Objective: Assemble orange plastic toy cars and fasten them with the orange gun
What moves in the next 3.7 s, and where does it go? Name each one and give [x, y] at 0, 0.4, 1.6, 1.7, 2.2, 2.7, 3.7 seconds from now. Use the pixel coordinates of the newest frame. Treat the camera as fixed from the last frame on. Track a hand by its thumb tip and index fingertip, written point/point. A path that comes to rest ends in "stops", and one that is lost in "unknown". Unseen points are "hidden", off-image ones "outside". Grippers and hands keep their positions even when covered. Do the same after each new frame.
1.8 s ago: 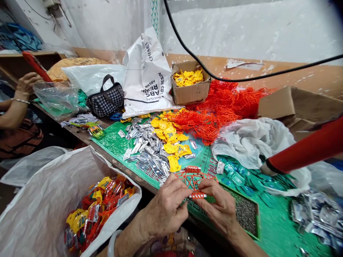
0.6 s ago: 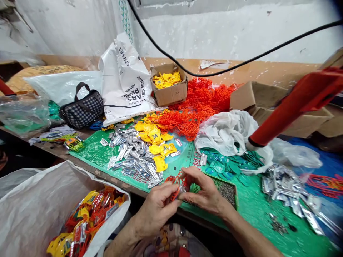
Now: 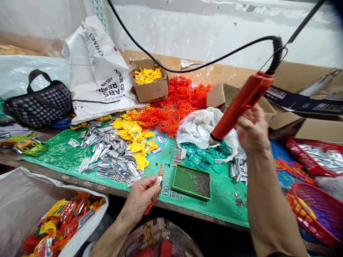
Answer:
orange toy car frame: [155, 190] [157, 187] [163, 187] stops
orange electric screwdriver gun: [241, 106] hidden [214, 140] [214, 140] [224, 134] [205, 136] [209, 137]
left hand: [163, 187]/[167, 184] [165, 184]/[168, 182] [169, 184]/[172, 184] [170, 183]/[173, 183] [173, 184]/[175, 180] [171, 184]/[175, 178] [172, 184]/[174, 177]

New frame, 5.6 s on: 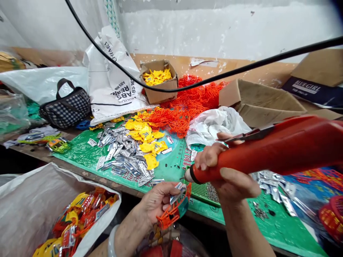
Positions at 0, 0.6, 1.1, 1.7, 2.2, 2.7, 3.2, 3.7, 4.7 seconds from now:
orange electric screwdriver gun: [268, 151] [265, 163] [253, 168] [249, 168] [250, 168] [254, 168] [253, 168] [255, 168] [279, 165]
left hand: [180, 187]/[179, 190] [180, 193]/[183, 194] [181, 192]/[183, 193] [180, 195]/[180, 193] [183, 192]/[181, 195] [184, 195]/[180, 199] [186, 194]/[187, 196] [188, 201]/[190, 203] [187, 193]/[187, 192]
right hand: [222, 169]/[221, 136] [232, 186]/[228, 146] [236, 191]/[229, 150] [232, 190]/[226, 150] [229, 186]/[223, 149] [237, 186]/[234, 149] [231, 186]/[229, 149] [231, 191]/[224, 150] [228, 183]/[232, 150]

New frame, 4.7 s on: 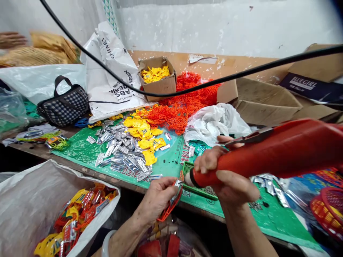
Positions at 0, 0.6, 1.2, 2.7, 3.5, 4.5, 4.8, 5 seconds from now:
orange toy car frame: [172, 201] [171, 181] [173, 181] [176, 182] stops
orange electric screwdriver gun: hidden [232, 139] [229, 140] [226, 138] [226, 137] [226, 139] [230, 136] [227, 132]
left hand: [183, 186]/[184, 185] [172, 175]/[172, 178] [175, 174]/[174, 178] [180, 172]/[179, 177] stops
right hand: [219, 172]/[224, 141] [206, 149]/[212, 149] [205, 149]/[210, 147] [205, 147]/[210, 147] [206, 147]/[212, 145] [205, 150]/[211, 150] [209, 147]/[215, 148] [209, 149]/[219, 134]

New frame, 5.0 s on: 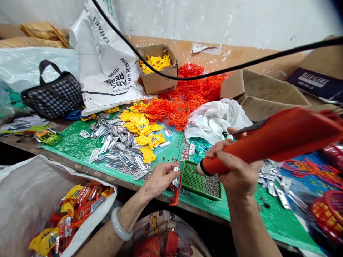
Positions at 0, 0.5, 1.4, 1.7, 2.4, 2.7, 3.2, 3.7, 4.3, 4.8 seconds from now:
orange toy car frame: [176, 183] [175, 184] [175, 186] [172, 184] [169, 187] [166, 191] [161, 193] [158, 191] [155, 193] [156, 195]
orange electric screwdriver gun: hidden hidden hidden hidden [273, 133] [260, 101] stops
yellow toy car hood: hidden hidden hidden hidden hidden hidden hidden [162, 137] [164, 155] [163, 157]
left hand: [180, 173]/[181, 175] [180, 174]/[177, 178] [182, 175]/[179, 179] [179, 172]/[176, 178] [168, 170]/[171, 166] [170, 175]/[173, 170] [165, 178]/[168, 172] [161, 176]/[164, 169] [158, 175]/[161, 168] [158, 184]/[161, 169]
right hand: [216, 151]/[228, 134] [194, 163]/[197, 162] [183, 170]/[189, 150] [201, 165]/[212, 137] [231, 136]/[244, 134] [229, 145]/[266, 132] [160, 139]/[161, 135] [161, 140]/[162, 135] [168, 163]/[167, 165] [160, 160]/[166, 155]

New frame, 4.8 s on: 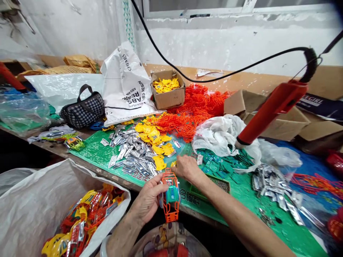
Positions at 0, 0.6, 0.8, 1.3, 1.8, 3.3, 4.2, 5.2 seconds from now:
orange toy car frame: [171, 196] [176, 179] [177, 181] [177, 182] [177, 184] [179, 225] [181, 224] [187, 221]
orange electric screwdriver gun: [270, 113] [270, 113] [270, 113] [270, 113] [270, 113] [270, 113] [254, 118] [232, 147]
yellow toy car hood: [174, 165] [191, 183] [197, 187] [197, 187] [197, 188] [186, 197] [185, 194] [188, 192]
left hand: [173, 186]/[174, 174] [177, 194]/[188, 174] [184, 198]/[200, 179] [188, 199]/[200, 184] [185, 200]/[201, 185] [195, 209]/[192, 212] [188, 196]/[190, 201] [194, 193]/[193, 199]
right hand: [171, 168]/[176, 164] [194, 192]/[193, 167] [196, 199]/[203, 172] [195, 200]/[203, 174] [194, 200]/[202, 176] [191, 195]/[187, 196] [227, 134]/[232, 119] [209, 155]/[211, 154]

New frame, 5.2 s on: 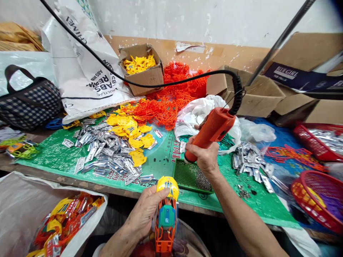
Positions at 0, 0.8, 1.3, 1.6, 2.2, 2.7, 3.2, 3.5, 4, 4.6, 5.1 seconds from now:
orange toy car frame: [166, 220] [171, 218] [171, 219] [171, 219] [172, 220] [172, 223] [171, 215] [171, 214] [170, 214] [170, 209] [169, 209]
orange electric screwdriver gun: [210, 134] [249, 134] [244, 149] [239, 151] [234, 153] [233, 155] [221, 135] [215, 137] [212, 137] [244, 135] [240, 150]
yellow toy car hood: [168, 188] [171, 186] [170, 187] [171, 188] [171, 189] [172, 190] [170, 185] [171, 185] [170, 184] [167, 180] [166, 181]
left hand: [174, 188]/[174, 193] [177, 188]/[177, 193] [177, 189]/[177, 193] [178, 189]/[177, 193] [179, 189]/[178, 193] [178, 192]/[178, 197] [176, 186]/[177, 191] [176, 186]/[176, 192] [176, 186]/[176, 191] [173, 182]/[173, 185] [171, 182]/[172, 183]
right hand: [187, 145]/[190, 144] [201, 151]/[205, 146] [187, 167]/[197, 148] [184, 170]/[187, 167] [182, 172]/[187, 164] [180, 174]/[185, 166] [193, 146]/[196, 146] [189, 147]/[191, 147] [188, 147]/[190, 147] [200, 153]/[206, 145] [189, 169]/[198, 158]

